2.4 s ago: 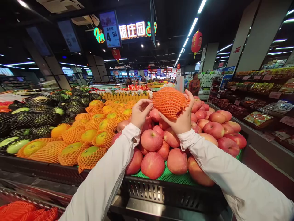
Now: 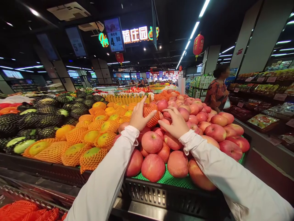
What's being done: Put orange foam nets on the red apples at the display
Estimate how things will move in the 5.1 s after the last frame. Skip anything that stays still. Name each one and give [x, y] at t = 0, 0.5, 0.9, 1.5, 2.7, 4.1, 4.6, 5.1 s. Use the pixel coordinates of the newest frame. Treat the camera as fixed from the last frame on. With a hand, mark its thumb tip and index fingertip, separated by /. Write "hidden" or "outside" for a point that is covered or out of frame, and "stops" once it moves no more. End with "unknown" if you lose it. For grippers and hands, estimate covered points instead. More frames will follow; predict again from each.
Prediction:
orange foam net: [151, 115] [150, 115] [136, 110] [140, 112] [136, 114] stops
red apple: [151, 115] [150, 115] [136, 110] [140, 112] [137, 113] stops
orange foam net: hidden hidden hidden hidden hidden [173, 101] [163, 110] [163, 117]
left hand: [156, 114]/[146, 98] [157, 123]/[142, 101] [143, 115]/[125, 96] [148, 118]/[136, 105] [46, 165]/[33, 161] [165, 109]/[169, 101] [158, 109]/[162, 110] [164, 117]/[165, 104]
right hand: [160, 121]/[162, 111] [160, 119]/[163, 110] [159, 132]/[160, 120] [160, 131]/[161, 118] [160, 133]/[159, 119] [171, 109]/[173, 99] [164, 113]/[169, 109] unknown

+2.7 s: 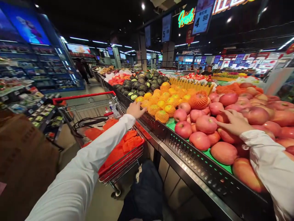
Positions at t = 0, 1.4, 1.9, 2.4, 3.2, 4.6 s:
orange foam net: hidden [254, 96] [233, 102] [231, 108] [241, 110] [234, 117]
left hand: [147, 109]/[142, 105] [236, 102]/[247, 95] [228, 99]/[230, 102] [234, 108]/[239, 98] [236, 108]/[236, 106] [227, 116]/[224, 115]
right hand: [215, 122]/[219, 111] [246, 103]/[255, 94] [235, 105]/[241, 104] unknown

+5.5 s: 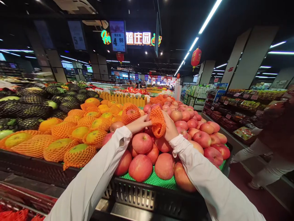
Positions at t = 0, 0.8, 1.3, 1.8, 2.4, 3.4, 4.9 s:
orange foam net: [158, 122] [156, 119] [154, 117] [152, 114] [156, 120] [160, 120] [161, 120]
red apple: hidden hidden [154, 118] [152, 115] [157, 121] [161, 120] [162, 118]
left hand: [157, 125]/[157, 120] [148, 118]/[153, 116] [150, 118]/[149, 112] unknown
right hand: [156, 119]/[154, 109] [162, 111]/[160, 116] [164, 115]/[163, 106] [159, 120]/[158, 108] [154, 126]/[162, 110] [162, 119]/[166, 112] [167, 114]/[164, 113]

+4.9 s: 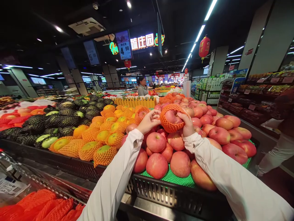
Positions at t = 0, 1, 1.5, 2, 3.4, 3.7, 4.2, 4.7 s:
orange foam net: [172, 118] [169, 125] [166, 121] [165, 118] [174, 116] [176, 117] [182, 117] [182, 117]
red apple: [172, 117] [168, 123] [165, 120] [163, 117] [175, 114] [176, 116] [182, 118] [182, 118]
left hand: [164, 123]/[160, 115] [166, 135]/[167, 112] [166, 133]/[165, 111] [163, 131]/[165, 112] [160, 117]/[163, 109] [162, 120]/[164, 111] [166, 125]/[164, 123] [161, 126]/[158, 123]

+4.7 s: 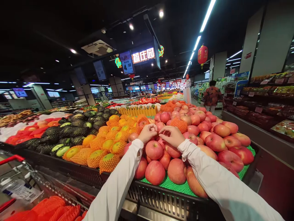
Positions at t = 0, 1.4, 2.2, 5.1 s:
orange foam net: hidden hidden [142, 126] [156, 133]
left hand: [159, 134]/[157, 132] outside [126, 135]/[126, 133] [147, 126]/[154, 125]
right hand: [160, 136]/[159, 135] [158, 143]/[158, 142] [161, 130]/[161, 126] [159, 135]/[158, 133]

